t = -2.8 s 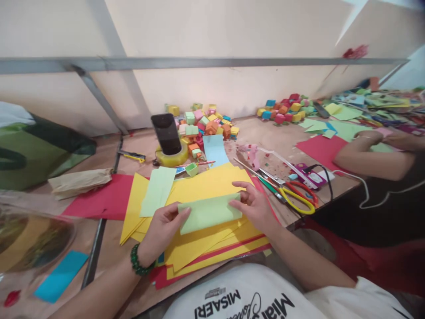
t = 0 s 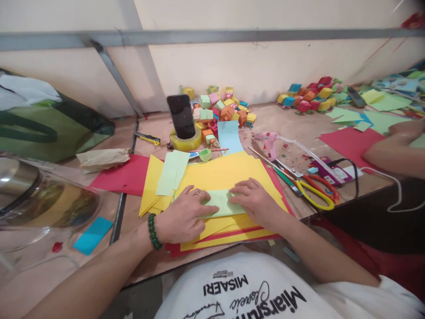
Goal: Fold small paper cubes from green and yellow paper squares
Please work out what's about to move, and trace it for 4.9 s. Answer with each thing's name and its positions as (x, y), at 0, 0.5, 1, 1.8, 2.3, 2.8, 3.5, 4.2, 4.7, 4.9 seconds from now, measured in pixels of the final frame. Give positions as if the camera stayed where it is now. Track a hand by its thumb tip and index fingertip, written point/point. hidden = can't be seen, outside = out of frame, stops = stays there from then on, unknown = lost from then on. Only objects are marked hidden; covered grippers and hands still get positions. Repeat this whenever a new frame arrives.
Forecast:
light green paper square: (218, 203) (220, 199) (225, 203) (223, 203) (215, 201) (223, 211) (219, 204) (217, 196) (217, 199) (224, 202)
left hand: (200, 219)/(219, 213) (202, 228)/(218, 223) (206, 232)/(219, 220) (196, 232)/(201, 225) (191, 220)/(209, 205) (201, 227)/(216, 216) (189, 222)/(200, 221) (194, 222)/(209, 214) (190, 220)/(191, 201) (199, 212)/(204, 197)
right hand: (240, 200)/(228, 205) (227, 221)/(228, 225) unknown

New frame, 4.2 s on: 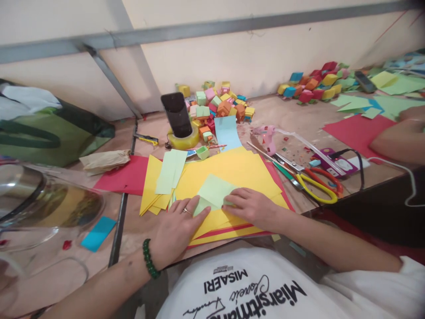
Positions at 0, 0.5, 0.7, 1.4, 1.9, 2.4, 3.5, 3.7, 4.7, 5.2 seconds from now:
light green paper square: (214, 193) (215, 196) (220, 199) (214, 203) (221, 205) (217, 192) (216, 191) (216, 190) (221, 206) (216, 202)
left hand: (192, 219)/(208, 211) (189, 217)/(190, 199) (196, 209)/(201, 194) (215, 234)/(221, 224) (199, 240)/(209, 210) (197, 203)/(189, 215) (178, 218)/(192, 215) (192, 203)/(190, 183) (191, 219)/(200, 209) (200, 225)/(204, 222)
right hand: (234, 211)/(225, 211) (263, 195)/(254, 203) (250, 194)/(239, 188) (238, 211)/(230, 212) (255, 211)/(237, 208) (241, 195)/(233, 181) (250, 202)/(243, 203) (251, 199)/(245, 204) (245, 208)/(239, 213) (241, 205)/(236, 210)

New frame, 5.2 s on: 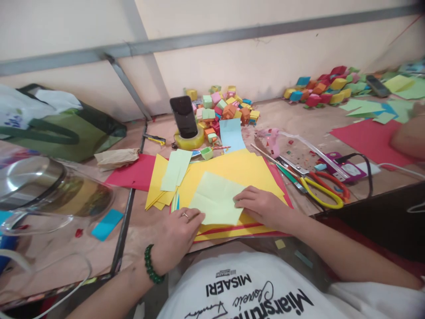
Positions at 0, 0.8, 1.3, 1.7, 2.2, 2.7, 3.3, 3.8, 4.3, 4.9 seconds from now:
light green paper square: (217, 200) (208, 192) (208, 198) (209, 197) (212, 196) (217, 187) (217, 171) (216, 189) (220, 190) (210, 187)
left hand: (201, 221)/(205, 218) (189, 205)/(183, 214) (193, 206)/(190, 205) (211, 189)/(206, 183) (212, 184)/(206, 193) (210, 194)/(200, 198) (189, 167)/(189, 159) (205, 182)/(204, 183) (199, 197)/(210, 195) (190, 214)/(199, 207)
right hand: (242, 205)/(237, 209) (222, 190)/(226, 178) (224, 199)/(223, 184) (224, 197)/(225, 186) (214, 184)/(221, 190) (220, 175)/(229, 180) (227, 160)/(232, 167) (216, 177)/(225, 183) (222, 178)/(225, 182) (213, 209)/(209, 207)

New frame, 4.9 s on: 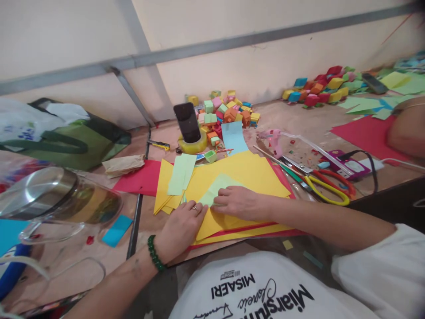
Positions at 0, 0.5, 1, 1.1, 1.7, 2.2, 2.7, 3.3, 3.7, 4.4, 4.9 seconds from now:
light green paper square: (216, 190) (223, 193) (225, 193) (225, 193) (214, 189) (215, 186) (210, 193) (211, 188) (204, 181) (221, 193) (219, 192)
left hand: (198, 217)/(206, 209) (187, 223)/(201, 212) (182, 224)/(197, 212) (180, 225)/(193, 215) (213, 204)/(204, 176) (207, 193)/(207, 175) (206, 191)/(213, 182) (195, 179)/(195, 185) (192, 179)/(193, 180) (200, 195)/(207, 188) (203, 204)/(215, 195)
right hand: (220, 211)/(216, 209) (256, 205)/(249, 208) (276, 201)/(263, 206) (276, 201)/(264, 206) (228, 198)/(226, 175) (229, 176)/(229, 175) (231, 178)/(226, 177) (237, 180)/(228, 187) (236, 186)/(222, 190) (250, 183)/(233, 186) (244, 189)/(235, 191)

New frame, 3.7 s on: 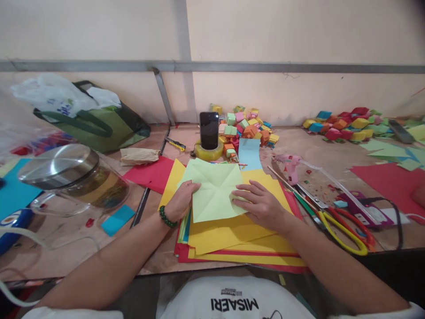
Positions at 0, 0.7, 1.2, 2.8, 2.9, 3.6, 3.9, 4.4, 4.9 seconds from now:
light green paper square: (216, 191) (230, 207) (228, 204) (223, 195) (223, 193) (221, 194) (228, 202) (232, 207) (234, 199)
left hand: (206, 185)/(205, 187) (210, 203)/(217, 197) (210, 213)/(223, 206) (205, 216)/(199, 220) (208, 205)/(202, 201) (216, 212)/(226, 207) (208, 213)/(222, 208) (205, 218)/(220, 216) (211, 201)/(215, 203)
right hand: (248, 203)/(233, 203) (261, 203)/(243, 202) (254, 208)/(244, 208) (258, 197)/(254, 205) (259, 196)/(254, 204) (246, 198)/(237, 195) (252, 197)/(243, 205) (262, 220)/(242, 214) (250, 213)/(244, 200)

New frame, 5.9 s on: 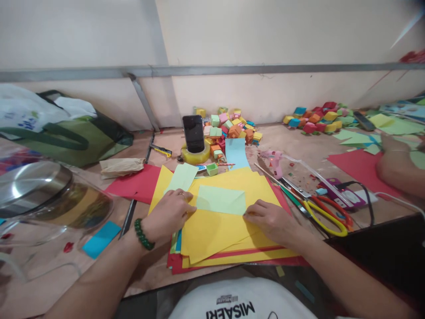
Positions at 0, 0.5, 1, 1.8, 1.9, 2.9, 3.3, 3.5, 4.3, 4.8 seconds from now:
left hand: (192, 208)/(196, 214) (203, 200)/(207, 202) (201, 240)/(218, 225) (210, 242)/(212, 242) (210, 242)/(212, 243) (211, 241)/(215, 241) (214, 242)/(218, 242) (215, 241)/(217, 244) (214, 243)/(217, 246) (215, 251)/(222, 242)
right hand: (253, 217)/(245, 221) (256, 212)/(254, 202) (246, 219)/(240, 223) (232, 211)/(238, 212) (233, 212)/(237, 212) (233, 212)/(237, 213) (236, 211)/(236, 210) (233, 212)/(232, 205) (248, 208)/(243, 187) (233, 217)/(228, 198)

